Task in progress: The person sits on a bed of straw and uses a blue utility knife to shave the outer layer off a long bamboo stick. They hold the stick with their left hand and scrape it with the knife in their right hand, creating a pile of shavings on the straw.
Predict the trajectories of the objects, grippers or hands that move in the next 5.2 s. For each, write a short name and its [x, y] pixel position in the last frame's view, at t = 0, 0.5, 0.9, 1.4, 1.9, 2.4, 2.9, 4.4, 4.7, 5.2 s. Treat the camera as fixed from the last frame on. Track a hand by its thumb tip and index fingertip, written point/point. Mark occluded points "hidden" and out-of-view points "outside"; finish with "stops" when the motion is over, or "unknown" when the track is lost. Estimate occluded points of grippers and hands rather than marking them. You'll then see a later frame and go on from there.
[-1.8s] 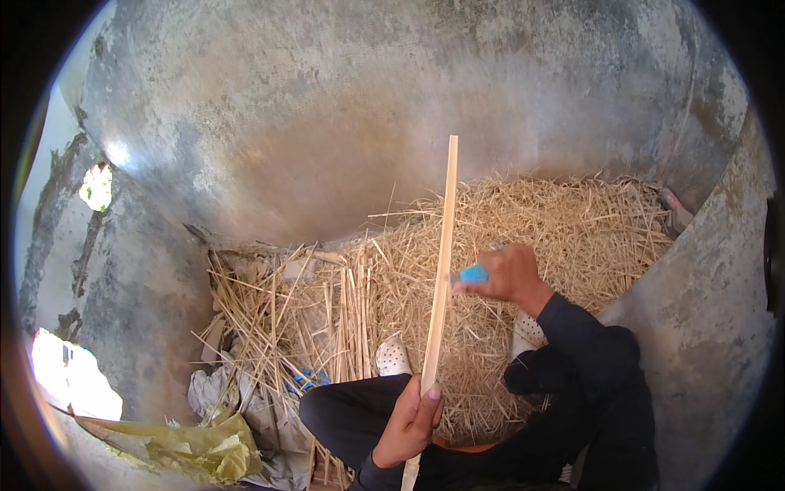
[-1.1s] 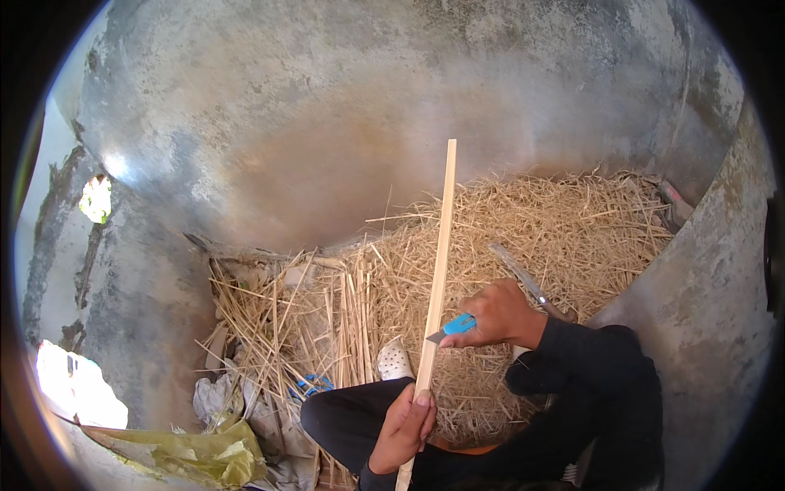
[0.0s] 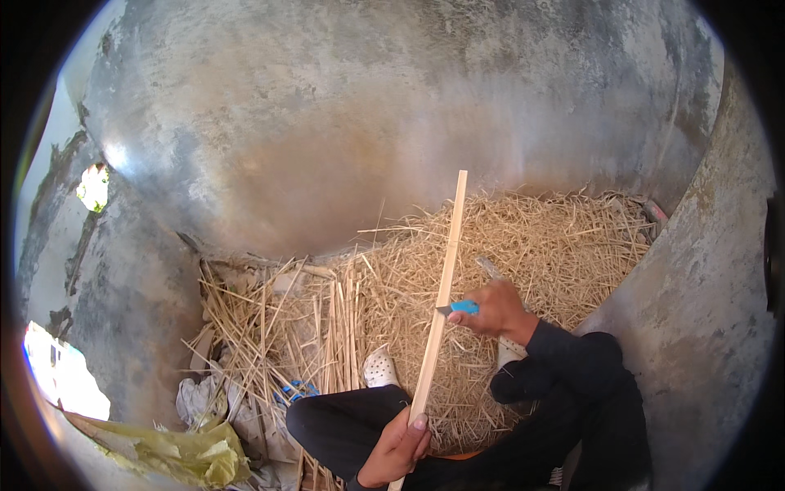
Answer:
long flat bamboo strip: [437, 329] [446, 329] [450, 301] [429, 306] [424, 316] [432, 320] [470, 310] [430, 320] [440, 316] [422, 318]
blue utility knife: [464, 308] [501, 174] [507, 226] [463, 288] [448, 301] [462, 287] hidden [467, 217] [484, 185] [445, 335]
left hand: [425, 417]/[428, 429] [419, 456]/[430, 435] [422, 424]/[432, 413] [418, 360]/[438, 360] [415, 382]/[422, 369] [421, 398]/[432, 390] [429, 433]/[448, 434] [412, 399]/[430, 411] [419, 392]/[436, 407] [405, 376]/[419, 396]
right hand: [448, 321]/[478, 314] [482, 170]/[511, 189] [493, 210]/[495, 241] [453, 302]/[483, 294] [435, 319]/[472, 306] [448, 306]/[480, 297] [528, 141]/[540, 180] [448, 231]/[481, 233] [470, 186]/[502, 195] [434, 346]/[462, 332]

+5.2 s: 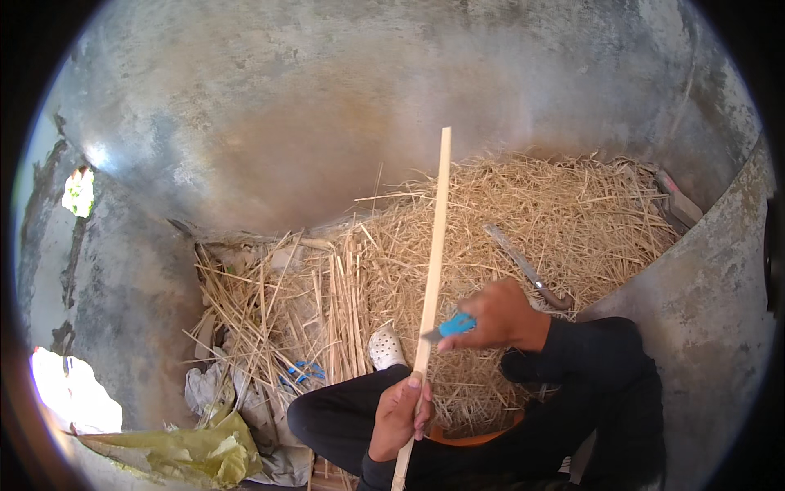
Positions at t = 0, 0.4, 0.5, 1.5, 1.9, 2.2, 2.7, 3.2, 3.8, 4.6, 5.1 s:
long flat bamboo strip: [429, 309] [424, 321] [432, 330] [424, 364] [442, 349] [451, 339] [432, 316] [463, 300] [432, 294] [442, 311] [454, 310]
blue utility knife: [456, 325] [456, 334] [470, 273] [457, 323] [490, 178] [517, 164] [461, 305] [500, 213] [540, 174] [468, 302] [483, 255]
left hand: [413, 377]/[429, 397] [410, 391]/[427, 412] [412, 398]/[429, 418] [414, 428]/[429, 444] [416, 445]/[428, 457] [431, 433]/[440, 445] [416, 407]/[428, 425] [439, 402]/[447, 421] [421, 404]/[432, 418] [429, 406]/[440, 422] [431, 417]/[445, 431]
right hand: [445, 342]/[475, 320] [441, 360]/[472, 327] [452, 293]/[487, 281] [441, 352]/[488, 316] [463, 196]/[505, 207] [490, 166]/[527, 191] [448, 337]/[485, 310] [482, 225]/[515, 229] [522, 166]/[544, 195] [452, 337]/[486, 303] [468, 266]/[488, 260]

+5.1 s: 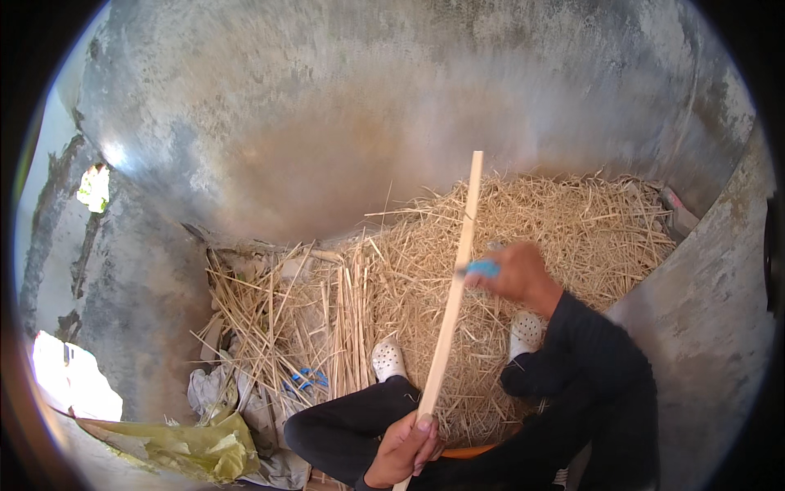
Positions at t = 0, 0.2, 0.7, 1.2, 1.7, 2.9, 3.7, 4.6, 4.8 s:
long flat bamboo strip: [450, 319] [478, 331] [427, 304] [437, 313] [446, 326] [435, 313] [470, 321] [443, 309] [445, 312]
blue utility knife: [482, 269] [528, 204] [460, 316] [462, 313] [473, 282] [454, 342] [517, 219] [469, 304] [475, 291]
left hand: [423, 418]/[436, 433] [444, 431]/[449, 447] [415, 394]/[429, 386] [428, 396]/[437, 390] [434, 407]/[442, 403] [418, 402]/[432, 386] [442, 428]/[450, 406] [421, 397]/[442, 388] [421, 406]/[441, 396]
right hand: [466, 279]/[488, 274] [509, 206]/[533, 219] [449, 334]/[474, 313] [448, 337]/[487, 314] [457, 300]/[489, 289] [442, 365]/[477, 333] [494, 227]/[523, 238] [454, 334]/[493, 310] [457, 312]/[491, 294]

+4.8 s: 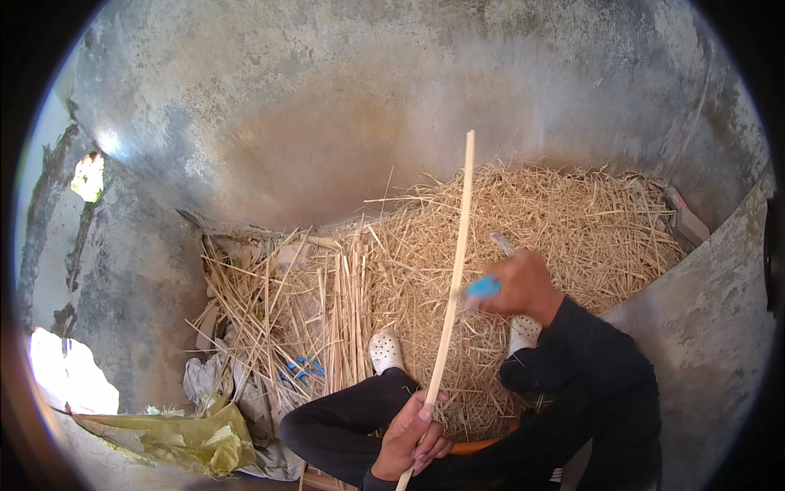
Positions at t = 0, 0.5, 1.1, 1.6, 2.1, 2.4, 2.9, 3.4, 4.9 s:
long flat bamboo strip: [451, 309] [471, 315] [447, 296] [444, 305] [470, 311] [484, 311] [449, 299] [441, 312] [454, 297]
blue utility knife: [482, 287] [513, 234] [539, 221] [470, 307] [515, 228] [542, 177] [523, 229] [471, 308] [480, 293]
left hand: [424, 408]/[444, 397] [436, 420]/[453, 410] [429, 403]/[440, 400] [429, 404]/[436, 393] [442, 415]/[453, 403] [456, 410]/[463, 402] [433, 387]/[441, 375] [430, 404]/[438, 393] [443, 398]/[437, 362]
right hand: [463, 310]/[498, 290] [495, 247]/[521, 243] [519, 216]/[545, 242] [454, 334]/[491, 308] [499, 236]/[531, 232] [525, 178]/[552, 189] [503, 228]/[530, 248] [452, 329]/[490, 310] [463, 317]/[503, 288]

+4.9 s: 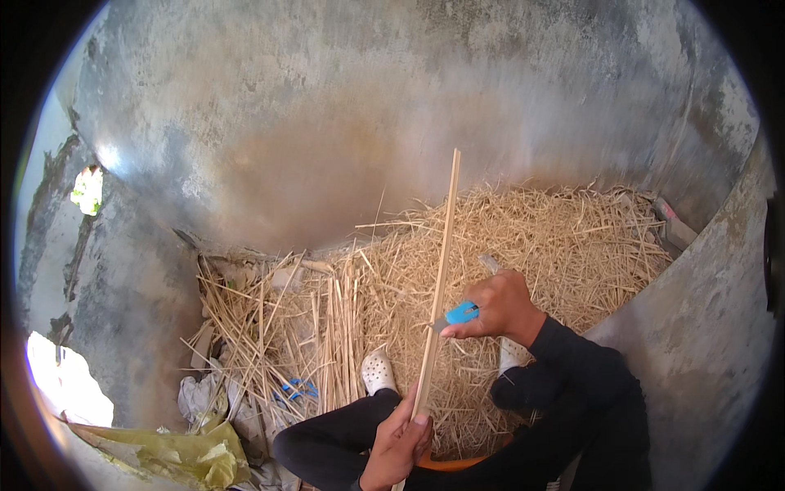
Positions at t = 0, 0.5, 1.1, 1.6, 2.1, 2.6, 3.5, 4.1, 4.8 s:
long flat bamboo strip: [435, 319] [481, 314] [434, 304] [428, 317] [439, 321] [475, 331] [433, 314] [434, 325] [430, 312]
blue utility knife: [461, 314] [514, 219] [451, 330] [448, 324] [456, 321] [527, 218] [448, 334] [460, 306] [471, 292]
left hand: [426, 414]/[421, 381] [452, 429]/[456, 414] [408, 415]/[426, 408] [420, 433]/[419, 409] [430, 429]/[421, 405] [436, 451]/[429, 424] [421, 435]/[415, 409] [418, 444]/[416, 414] [412, 428]/[414, 404]
right hand: [445, 338]/[484, 309] [492, 227]/[524, 237] [439, 352]/[472, 330] [432, 345]/[473, 325] [442, 345]/[481, 322] [510, 221]/[540, 238] [433, 355]/[469, 333] [444, 330]/[481, 307] [455, 303]/[484, 304]

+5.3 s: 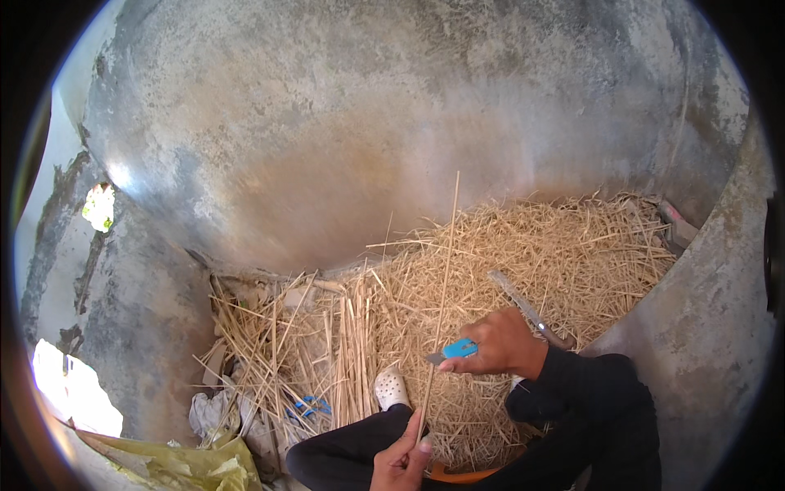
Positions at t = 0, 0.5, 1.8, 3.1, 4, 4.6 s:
long flat bamboo strip: [439, 331] [454, 342] [439, 342] [472, 344] [447, 338] [442, 347]
blue utility knife: [459, 350] [480, 289] [459, 361] [523, 212] [484, 286] [468, 319]
left hand: [431, 444]/[423, 419] [445, 457]/[437, 431] [427, 439]/[424, 405] [446, 457]/[453, 428] [425, 438]/[441, 438] [431, 449]/[422, 425]
right hand: [445, 372]/[481, 348] [462, 296]/[495, 300] [446, 374]/[482, 351] [505, 215]/[537, 232] [463, 315]/[496, 309] [452, 337]/[486, 323]

